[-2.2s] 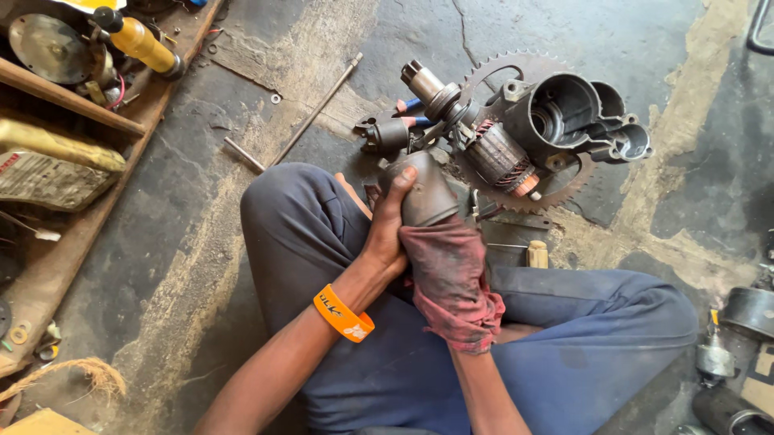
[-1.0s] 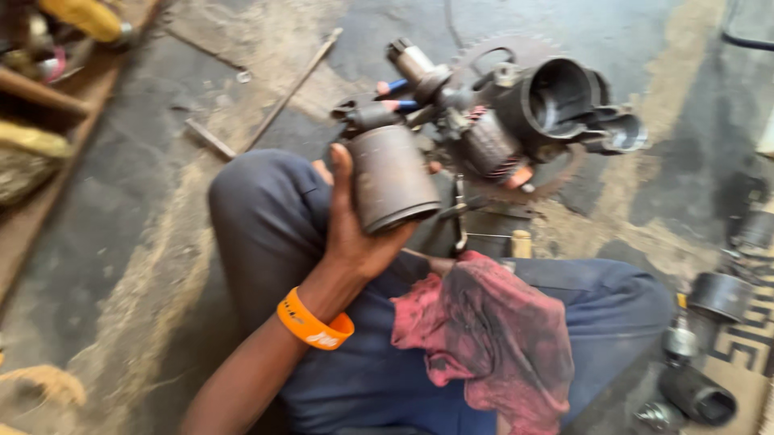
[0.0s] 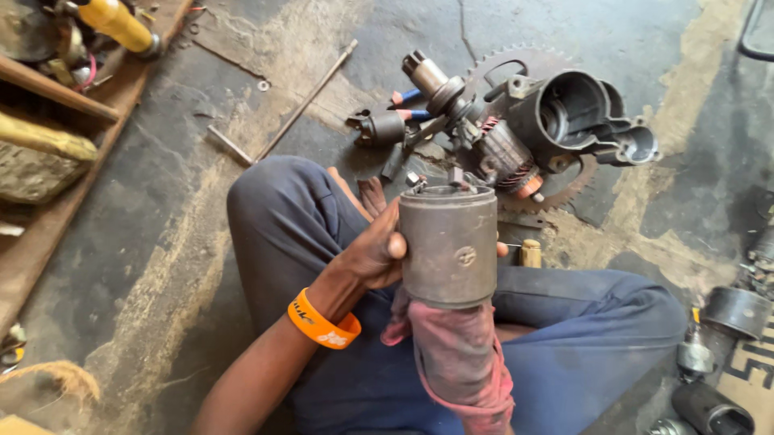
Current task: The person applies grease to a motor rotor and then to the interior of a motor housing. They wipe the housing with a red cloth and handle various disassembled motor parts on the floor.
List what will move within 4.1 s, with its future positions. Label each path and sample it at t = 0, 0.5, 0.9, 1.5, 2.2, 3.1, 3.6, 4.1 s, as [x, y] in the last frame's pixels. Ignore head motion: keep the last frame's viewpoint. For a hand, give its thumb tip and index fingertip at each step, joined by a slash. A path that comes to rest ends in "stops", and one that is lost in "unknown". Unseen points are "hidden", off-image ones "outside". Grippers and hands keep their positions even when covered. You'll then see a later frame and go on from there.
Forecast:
grey cylindrical motor housing: [449, 244] [456, 245] [444, 224] [451, 225] [446, 205] [440, 219] [438, 216] [445, 224]
stained red cloth: [460, 360] [479, 347] [472, 337] [465, 333] [465, 310] [453, 323] [444, 320] [465, 318]
left hand: [392, 247]/[474, 200] [447, 258]/[480, 214] [432, 222]/[475, 190] [441, 217]/[482, 198] [435, 194]/[469, 184] [442, 211]/[456, 190] [446, 218]/[456, 188] [454, 232]/[463, 184]
right hand: [420, 315]/[428, 285] [417, 303]/[429, 281] [441, 268]/[468, 247] [428, 272]/[444, 254] [423, 260]/[435, 242] [400, 258]/[413, 234] [398, 265]/[411, 235] [440, 276]/[449, 238]

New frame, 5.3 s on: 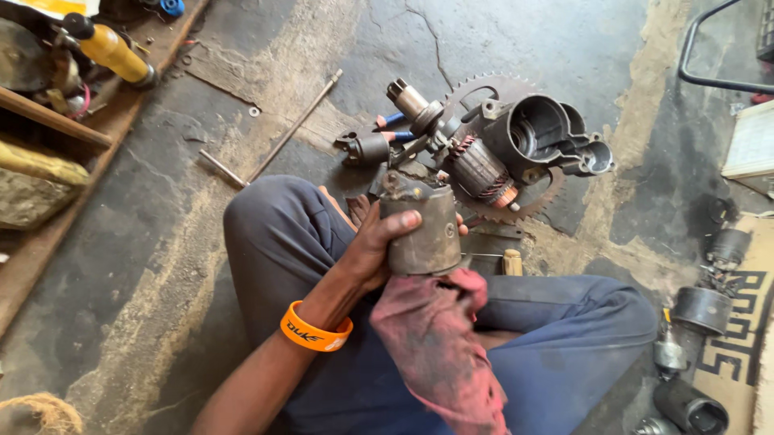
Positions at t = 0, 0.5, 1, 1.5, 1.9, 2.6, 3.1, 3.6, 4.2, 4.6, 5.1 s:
grey cylindrical motor housing: [422, 230] [426, 224] [408, 208] [418, 211] [403, 204] [397, 201] [403, 196] [417, 205] [427, 210] [427, 212] [446, 232]
stained red cloth: [438, 344] [453, 339] [444, 322] [477, 327] [508, 331] [561, 344] [453, 333] [444, 309] [452, 306] [454, 321] [463, 325]
left hand: [418, 215]/[447, 196] [419, 207]/[445, 196] [398, 191]/[419, 185] [395, 193]/[431, 184] [364, 177]/[400, 171] [359, 170]/[426, 189] [363, 180]/[409, 181] [397, 193]/[419, 190] [410, 198]/[435, 205] [410, 197]/[432, 200] [443, 228]/[448, 214]
right hand: [405, 294]/[403, 285] [419, 290]/[411, 278] [406, 265]/[397, 279] [464, 303]/[450, 306] [491, 302]/[475, 298] [513, 325]/[500, 305] [420, 306]/[418, 285] [416, 291]/[416, 263] [421, 299]/[409, 261] [462, 313]/[452, 282] [441, 329]/[450, 277]

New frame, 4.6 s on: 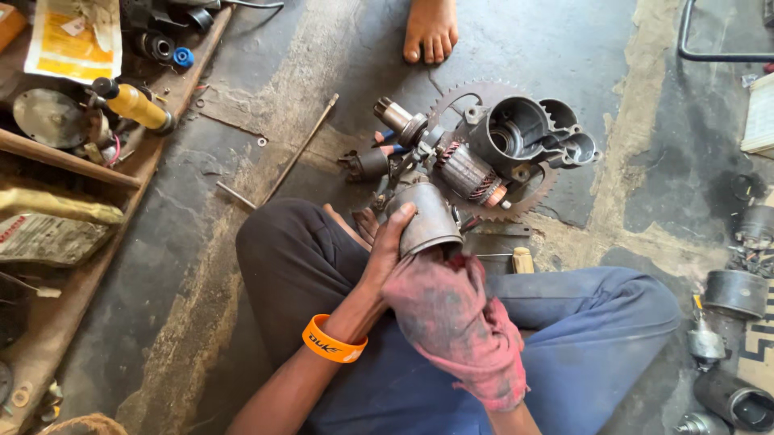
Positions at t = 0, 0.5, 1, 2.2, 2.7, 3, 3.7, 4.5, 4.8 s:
grey cylindrical motor housing: [426, 219] [443, 237] [441, 247] [442, 238] [444, 253] [452, 262] [431, 231] stops
stained red cloth: [457, 324] [464, 326] [517, 341] [462, 331] [464, 344] [473, 352] [463, 321] [461, 314] [463, 325]
left hand: [407, 205]/[431, 207] [438, 233]/[446, 220] [406, 234]/[441, 224] [436, 233]/[456, 223] [454, 260]/[444, 225] [457, 271]/[465, 238] [431, 237]/[444, 211] [434, 236]/[442, 207] [431, 249]/[444, 203]
right hand: [463, 315]/[455, 286] [442, 331]/[450, 280] [475, 335]/[478, 291] [438, 291]/[428, 302] [472, 299]/[449, 293] [438, 320]/[435, 313] [428, 305]/[432, 269] [427, 282]/[428, 269] [443, 273]/[438, 254]

